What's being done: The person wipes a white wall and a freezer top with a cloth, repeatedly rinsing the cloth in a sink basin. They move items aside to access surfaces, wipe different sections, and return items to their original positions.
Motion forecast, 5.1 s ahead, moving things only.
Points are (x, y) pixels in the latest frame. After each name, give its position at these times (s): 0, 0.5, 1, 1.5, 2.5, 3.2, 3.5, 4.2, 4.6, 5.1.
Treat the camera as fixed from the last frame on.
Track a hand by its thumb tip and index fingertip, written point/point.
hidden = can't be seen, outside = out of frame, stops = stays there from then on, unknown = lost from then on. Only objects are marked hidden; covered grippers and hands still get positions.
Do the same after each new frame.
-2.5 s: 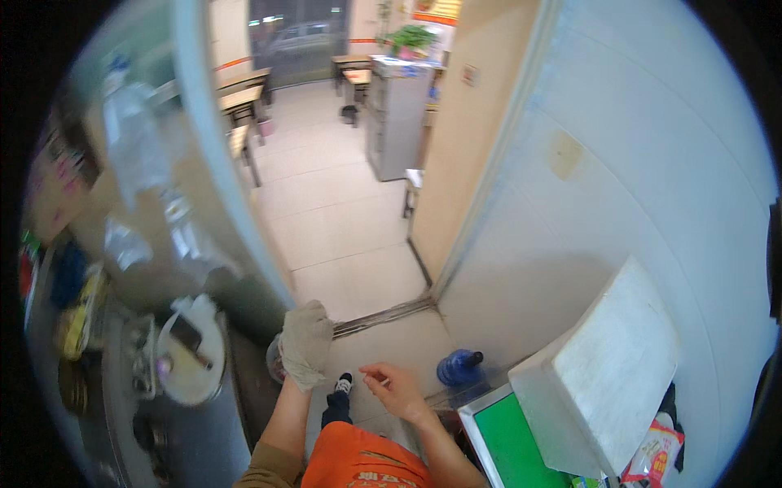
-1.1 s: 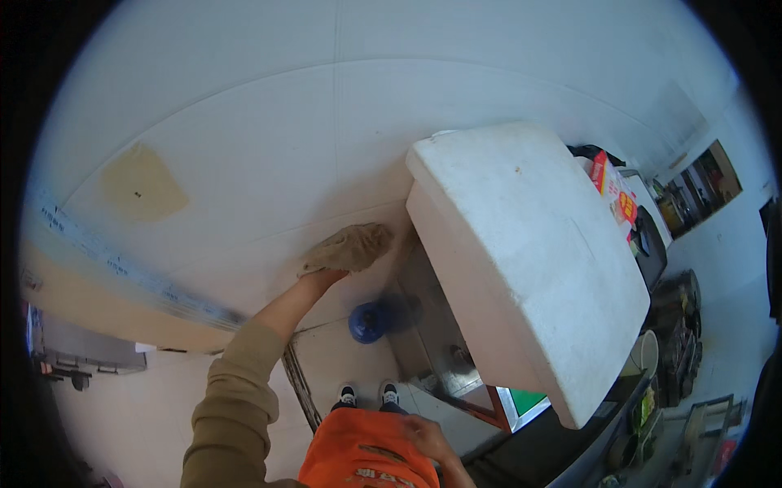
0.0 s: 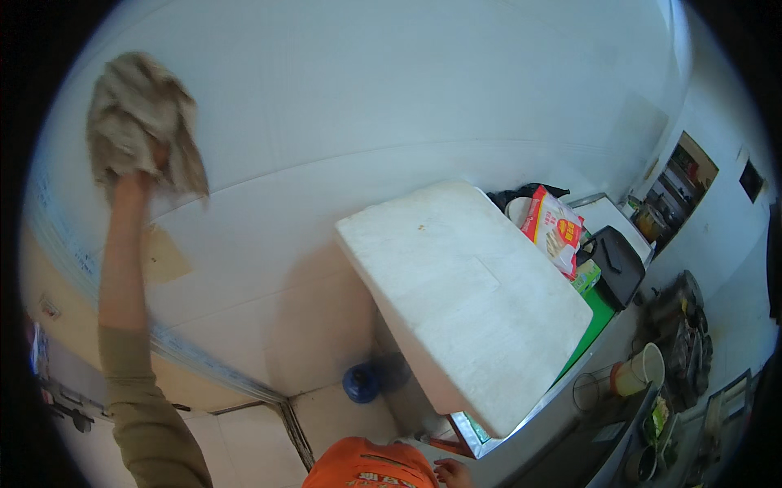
beige cleaning cloth: (144, 120) (480, 92) (241, 14) (69, 146) (444, 54) (506, 144) (513, 157) (530, 79) (436, 36) (521, 76)
left hand: (171, 128)/(172, 100) (493, 89)/(499, 67) (275, 31)/(278, 6) (98, 112)/(94, 95) (464, 61)/(452, 33) (520, 111)/(507, 78) (536, 126)/(523, 94) (562, 96)/(544, 67) (468, 58)/(438, 36) (521, 63)/(501, 45)
right hand: (437, 467)/(434, 460) outside/(457, 484) (453, 481)/(450, 477) (451, 468)/(449, 466) outside (567, 429)/(563, 431) (601, 363)/(587, 366) (594, 349)/(592, 338) (597, 339)/(594, 336) (597, 344)/(591, 346)

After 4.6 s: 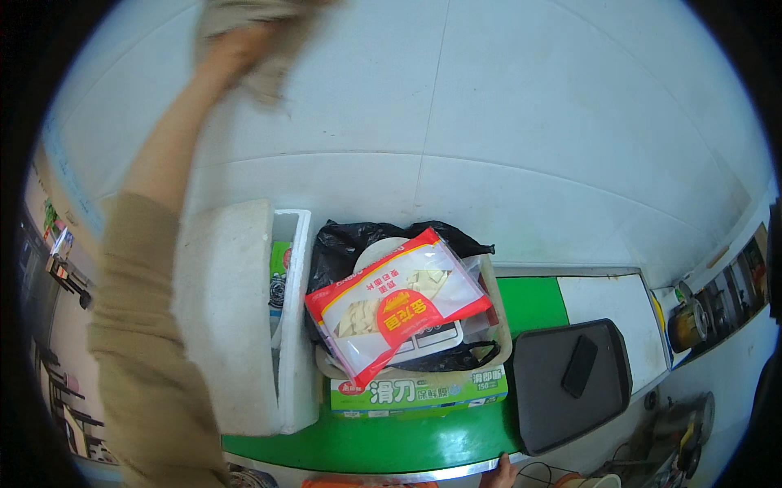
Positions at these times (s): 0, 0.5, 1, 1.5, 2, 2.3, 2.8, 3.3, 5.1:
beige cleaning cloth: (263, 34) (407, 51) (541, 110) (212, 90) (531, 187) (499, 192) (305, 163) (559, 169) hidden
left hand: (311, 45)/(293, 28) (436, 33)/(412, 15) (531, 151)/(524, 128) (246, 111)/(234, 102) (559, 218)/(571, 187) (522, 189)/(529, 156) (305, 135)/(295, 104) (567, 167)/(558, 137) (680, 150)/(672, 128)
right hand: (492, 460)/(498, 453) (487, 466)/(487, 461) (500, 460)/(492, 461) (501, 456)/(498, 455) (591, 442)/(585, 421) (568, 342)/(570, 310) (584, 368)/(585, 346) (627, 377)/(629, 359) (646, 414)/(644, 411)

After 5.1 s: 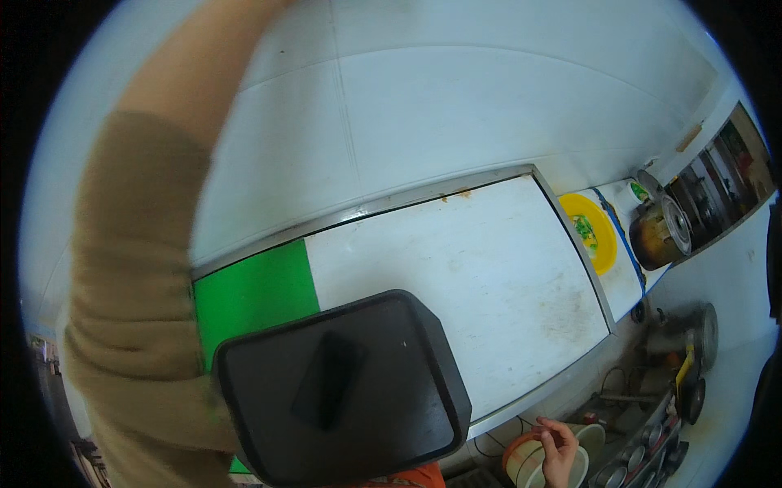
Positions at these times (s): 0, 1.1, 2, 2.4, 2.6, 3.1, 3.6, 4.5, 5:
beige cleaning cloth: hidden (81, 116) (306, 156) outside outside outside outside (100, 260) (293, 199)
left hand: outside (148, 29)/(132, 51) (91, 90)/outside unknown
right hand: (543, 432)/(542, 423) (539, 418)/(536, 409) (598, 394)/(594, 382) outside unknown

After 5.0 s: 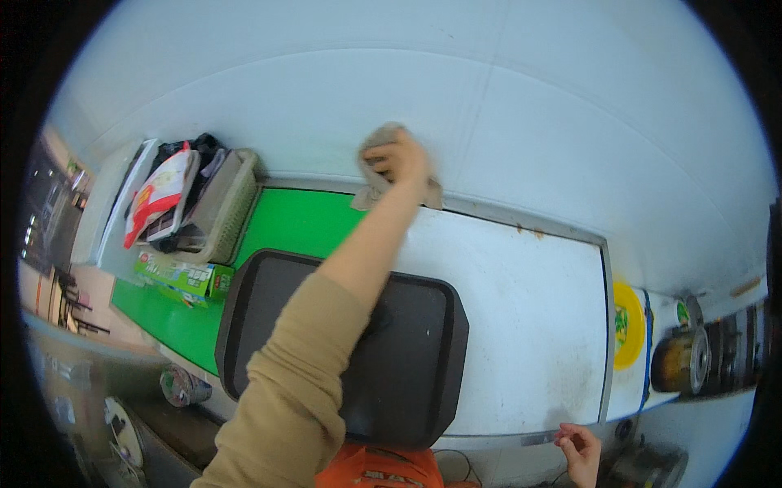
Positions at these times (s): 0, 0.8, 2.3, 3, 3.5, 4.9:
beige cleaning cloth: (391, 165) (228, 120) (188, 117) (162, 117) (249, 112) (70, 183)
left hand: (399, 130)/(360, 151) (220, 85)/(212, 117) (183, 94)/(185, 123) (160, 101)/(161, 127) (251, 92)/(245, 131) (53, 186)/(62, 171)
right hand: (563, 438)/(562, 430) (559, 397)/(559, 384) (489, 458)/(496, 445) (405, 457)/(411, 442) (452, 466)/(458, 451) (112, 192)/(137, 177)

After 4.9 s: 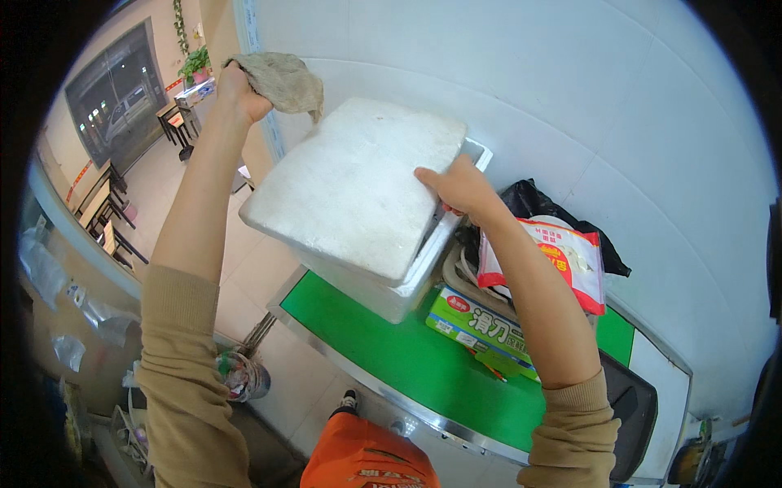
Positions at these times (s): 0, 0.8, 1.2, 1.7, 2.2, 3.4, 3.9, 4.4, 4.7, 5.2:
beige cleaning cloth: (283, 82) (370, 83) (419, 98) (578, 169) (367, 26) (235, 207) (317, 368) (656, 358) (704, 318) (728, 314)
white foam box lid: (357, 185) (688, 390) (690, 450) (680, 451) (565, 305) (383, 193) (399, 180) stops
left hand: (246, 58)/(276, 51) (384, 62)/(371, 85) (443, 83)/(411, 104) (584, 158)/(585, 160) (358, 12)/(374, 5) (213, 208)/(228, 195) (283, 324)/(326, 309) (668, 334)/(673, 335) (700, 321)/(711, 311) (719, 328)/(733, 323)
right hand: (420, 172)/(456, 180) (659, 475)/(688, 462) unknown

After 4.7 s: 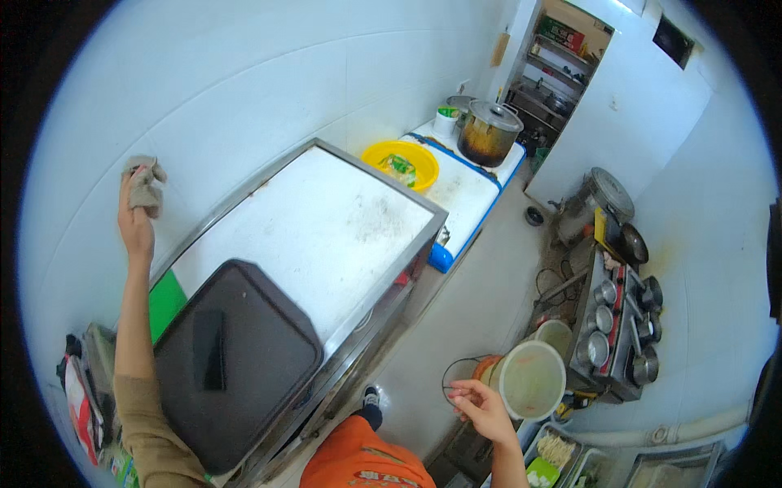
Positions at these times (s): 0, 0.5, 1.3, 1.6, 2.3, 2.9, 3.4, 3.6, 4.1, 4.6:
beige cleaning cloth: (144, 185) (213, 95) (231, 69) (196, 3) (91, 106) (381, 7) (160, 103) (214, 41) (389, 27) (449, 123)
left hand: (141, 197)/(142, 169) (233, 108)/(240, 79) (241, 83)/(232, 67) outside (116, 61)/(82, 82) (385, 15)/outside (181, 70)/(141, 87) (241, 22)/(204, 22) (396, 39)/(391, 36) (447, 108)/(436, 106)
right hand: (456, 400)/(453, 385) (498, 308)/(495, 304) (497, 221)/(493, 224) (512, 241)/(507, 243) (501, 227)/(497, 230) (505, 205)/(500, 210) (506, 215)/(501, 220) (506, 207)/(501, 212) (497, 204)/(488, 209) (454, 123)/(436, 112)

